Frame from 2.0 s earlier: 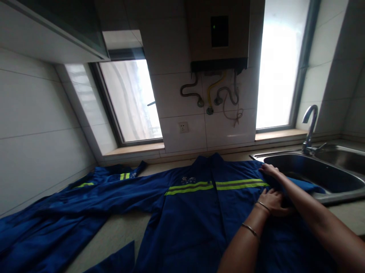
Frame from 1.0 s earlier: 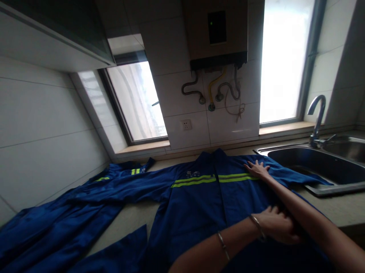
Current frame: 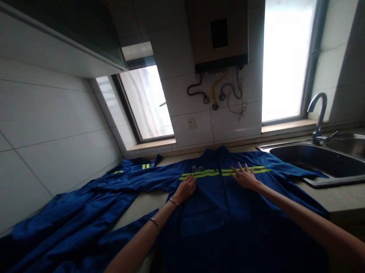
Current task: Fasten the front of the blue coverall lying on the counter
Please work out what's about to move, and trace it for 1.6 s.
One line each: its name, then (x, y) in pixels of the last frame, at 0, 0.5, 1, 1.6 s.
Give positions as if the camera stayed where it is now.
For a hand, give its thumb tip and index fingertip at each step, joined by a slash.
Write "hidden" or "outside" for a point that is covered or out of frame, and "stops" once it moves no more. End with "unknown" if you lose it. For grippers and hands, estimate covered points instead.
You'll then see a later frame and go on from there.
blue coverall with yellow reflective stripes: (228, 205) (225, 203) (224, 198) (226, 202)
left hand: (195, 184)/(197, 178) (195, 181)/(195, 175) (194, 177)/(190, 171) (195, 184)/(195, 175)
right hand: (231, 177)/(231, 168) (231, 173)/(233, 166) (230, 168)/(231, 163) (228, 217)/(220, 198)

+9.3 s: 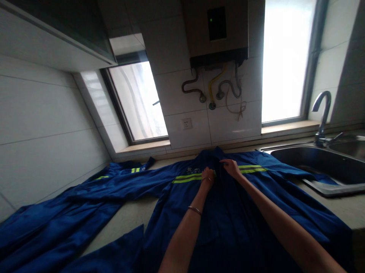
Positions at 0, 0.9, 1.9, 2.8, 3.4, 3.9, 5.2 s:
right hand: (226, 167)/(219, 162) (218, 171)/(214, 166) (223, 171)/(218, 170) (221, 171)/(213, 168) (220, 171)/(213, 167) (222, 171)/(215, 163) (221, 172)/(220, 161)

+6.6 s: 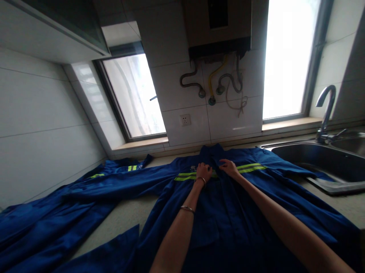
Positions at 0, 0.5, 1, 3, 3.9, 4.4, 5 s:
blue coverall with yellow reflective stripes: (221, 206) (221, 206) (221, 206) (228, 212) (230, 217) (232, 219) (225, 209)
left hand: (213, 168)/(211, 168) (217, 171)/(216, 169) (215, 172)/(218, 169) (167, 184)/(168, 178) (174, 208)/(178, 195) (179, 243)/(184, 215) (185, 174)/(183, 166)
right hand: (220, 168)/(219, 162) (220, 166)/(217, 160) (219, 166)/(217, 161) (254, 168)/(251, 163) (279, 186)/(271, 180) (297, 220)/(284, 202) (234, 159)/(234, 153)

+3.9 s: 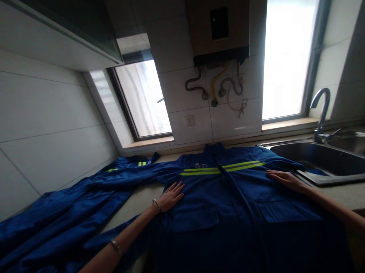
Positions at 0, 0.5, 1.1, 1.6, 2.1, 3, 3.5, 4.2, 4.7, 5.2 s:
blue coverall with yellow reflective stripes: (230, 202) (231, 202) (226, 198) stops
left hand: (182, 195)/(185, 185) (188, 218)/(192, 199) (191, 168)/(189, 162) (194, 166)/(190, 161) (213, 173)/(213, 176) (223, 182)/(222, 182) (224, 180)/(225, 179) (223, 178)/(225, 177) (223, 178)/(225, 176) (223, 179)/(220, 171)
right hand: (273, 177)/(266, 173) (287, 204)/(276, 190) (234, 155)/(234, 150) (226, 158)/(227, 154) (224, 161)/(224, 158) (229, 180)/(231, 184) (230, 179)/(227, 178) (227, 179)/(224, 178) stops

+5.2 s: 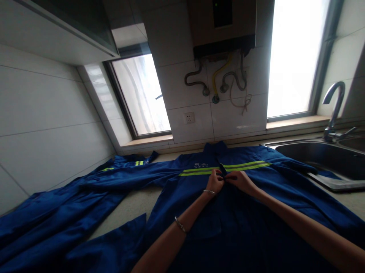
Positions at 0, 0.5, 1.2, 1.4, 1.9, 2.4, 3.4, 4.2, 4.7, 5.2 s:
left hand: (224, 182)/(222, 173) (225, 182)/(226, 177) (226, 183)/(228, 179) (226, 182)/(228, 180) (226, 182)/(227, 185) (227, 182)/(229, 185) (226, 179)/(228, 180) stops
right hand: (227, 180)/(224, 179) (231, 183)/(230, 180) (232, 181)/(233, 184) (233, 180)/(232, 182) (231, 183)/(230, 183) (232, 184)/(227, 180) (231, 178)/(226, 176) (229, 180)/(227, 180) stops

